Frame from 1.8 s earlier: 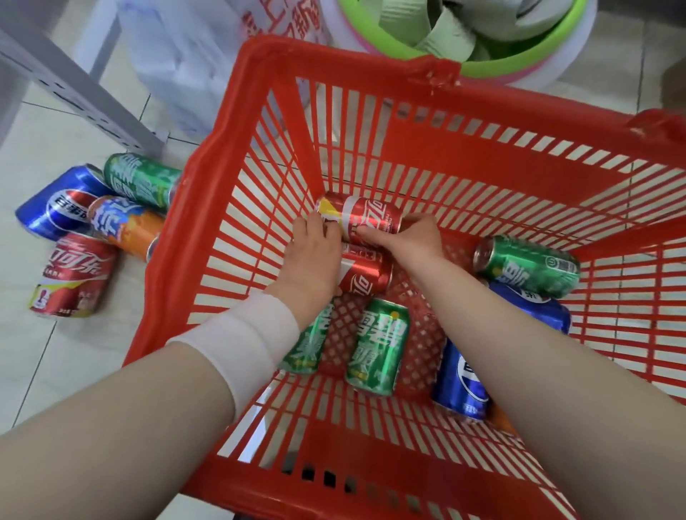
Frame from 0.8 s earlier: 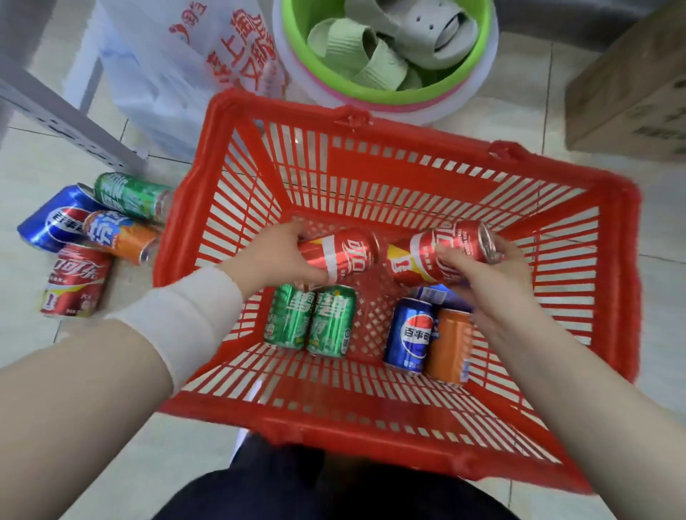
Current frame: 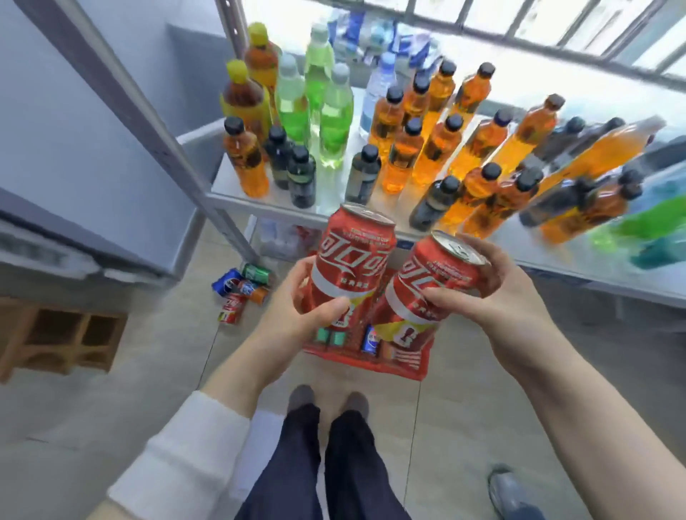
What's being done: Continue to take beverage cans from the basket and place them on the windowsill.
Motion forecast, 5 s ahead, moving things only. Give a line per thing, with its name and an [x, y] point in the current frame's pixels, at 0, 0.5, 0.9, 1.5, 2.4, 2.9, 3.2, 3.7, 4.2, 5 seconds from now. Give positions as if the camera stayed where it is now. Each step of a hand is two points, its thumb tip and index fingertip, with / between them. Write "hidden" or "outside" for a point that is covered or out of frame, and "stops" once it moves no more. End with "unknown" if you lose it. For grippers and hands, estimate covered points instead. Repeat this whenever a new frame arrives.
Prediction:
red Coca-Cola can: [352, 263] outside hidden hidden outside outside outside outside outside outside
red Coca-Cola can: [427, 292] outside hidden hidden outside outside outside outside outside hidden
left hand: [359, 309]/[340, 262] [334, 107]/outside unknown

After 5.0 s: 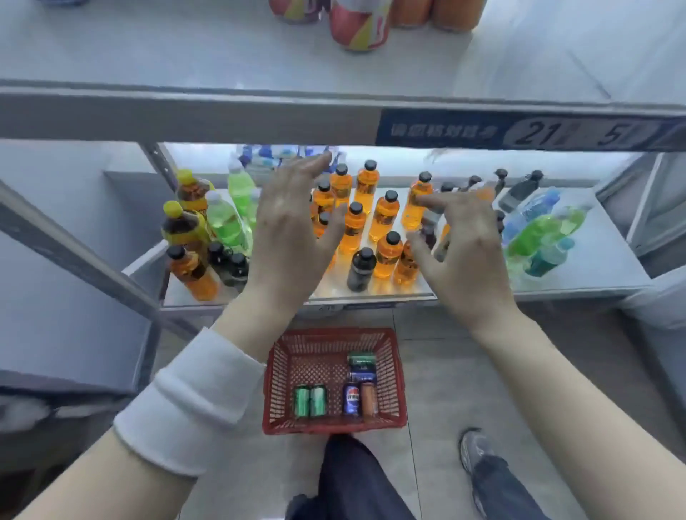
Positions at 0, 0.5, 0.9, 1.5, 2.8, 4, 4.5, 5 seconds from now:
green Sprite can: [302, 401] [302, 401] [302, 401] [301, 399] [306, 401] outside outside outside
green Sprite can: [318, 401] [318, 401] [318, 401] [316, 399] [365, 387] outside outside outside
left hand: [341, 201]/[324, 160] [310, 406]/[302, 381] [307, 419]/[300, 405] [306, 403]/[299, 397] [331, 390]/[294, 354] outside outside outside
right hand: [409, 229]/[420, 203] [368, 420]/[376, 395] [335, 411]/[343, 399] [311, 399]/[320, 402] [353, 388]/[368, 345] outside outside outside

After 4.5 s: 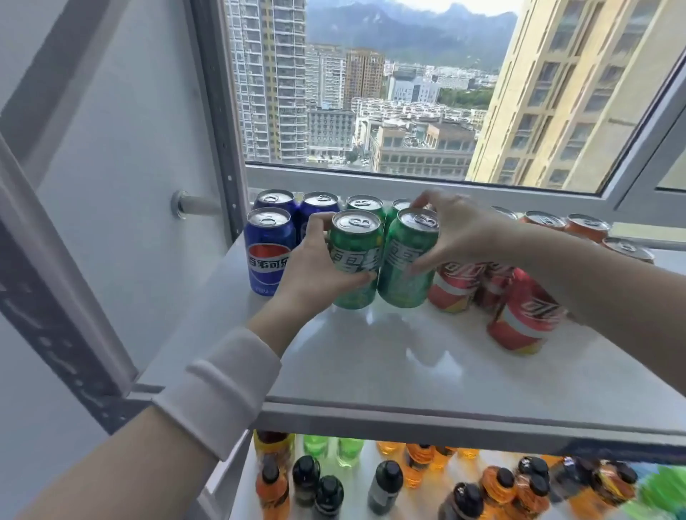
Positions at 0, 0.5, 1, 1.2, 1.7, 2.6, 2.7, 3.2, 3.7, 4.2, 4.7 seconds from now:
left hand: [373, 275]/[344, 221] [380, 273]/[353, 221] [382, 271]/[355, 219] [383, 272]/[355, 218] [385, 258]/[346, 204] outside outside outside outside outside outside
right hand: [401, 271]/[405, 206] [402, 271]/[406, 211] [402, 272]/[408, 216] [402, 273]/[408, 213] [410, 253]/[433, 187] outside outside outside outside outside outside

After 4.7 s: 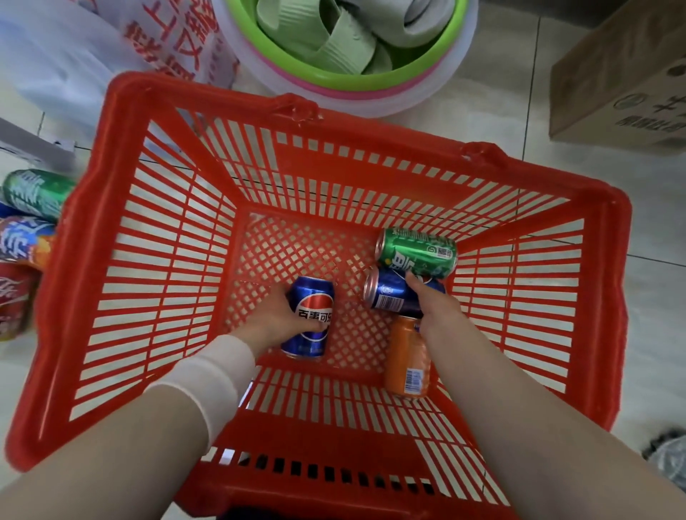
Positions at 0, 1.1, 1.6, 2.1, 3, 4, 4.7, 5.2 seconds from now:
blue Pepsi can: [309, 317] [281, 410] hidden hidden hidden hidden hidden hidden
blue Pepsi can: [402, 293] [454, 398] hidden hidden hidden hidden hidden hidden
left hand: [324, 330]/[300, 294] [316, 453]/[274, 364] unknown
right hand: [399, 266]/[428, 299] [426, 454]/[494, 325] unknown

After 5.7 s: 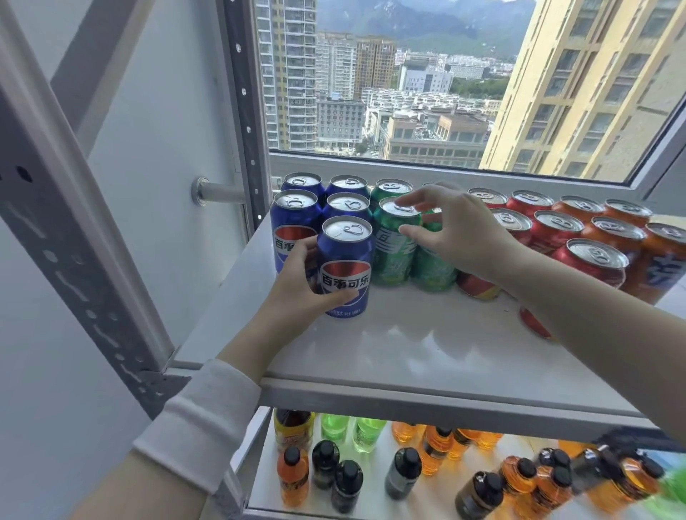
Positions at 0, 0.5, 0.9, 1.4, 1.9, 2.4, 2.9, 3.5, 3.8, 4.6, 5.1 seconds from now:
blue Pepsi can: [345, 267] [299, 269] [286, 263] [285, 262] [284, 268] stops
left hand: [355, 289]/[333, 239] [310, 293]/[289, 244] [293, 287]/[272, 240] [293, 287]/[268, 236] [329, 311]/[287, 245] outside outside outside outside outside outside
right hand: [398, 225]/[395, 200] [395, 237]/[394, 216] [372, 253]/[371, 229] [366, 285]/[364, 261] [445, 346]/[443, 308] outside outside outside outside outside outside

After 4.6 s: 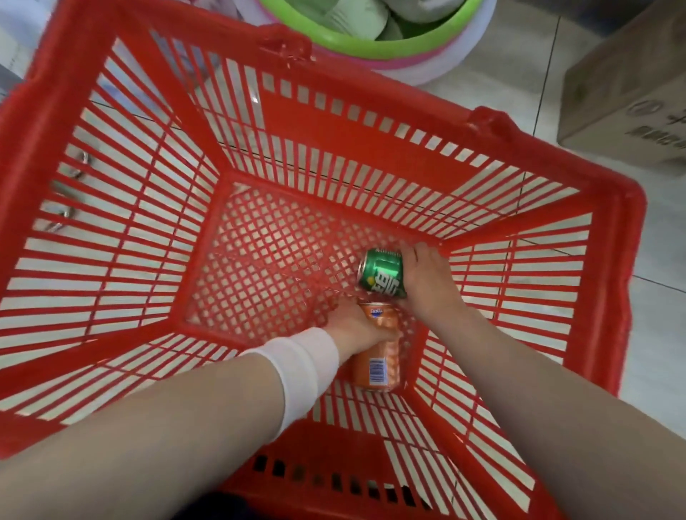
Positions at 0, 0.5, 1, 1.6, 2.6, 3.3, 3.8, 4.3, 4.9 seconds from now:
orange Fanta can: [377, 345] [310, 341] hidden hidden hidden hidden hidden hidden hidden
green Sprite can: [390, 273] [467, 350] hidden hidden hidden hidden hidden hidden hidden
left hand: [401, 338]/[362, 309] [317, 320]/[306, 292] unknown
right hand: [396, 297]/[403, 240] [421, 389]/[443, 343] unknown

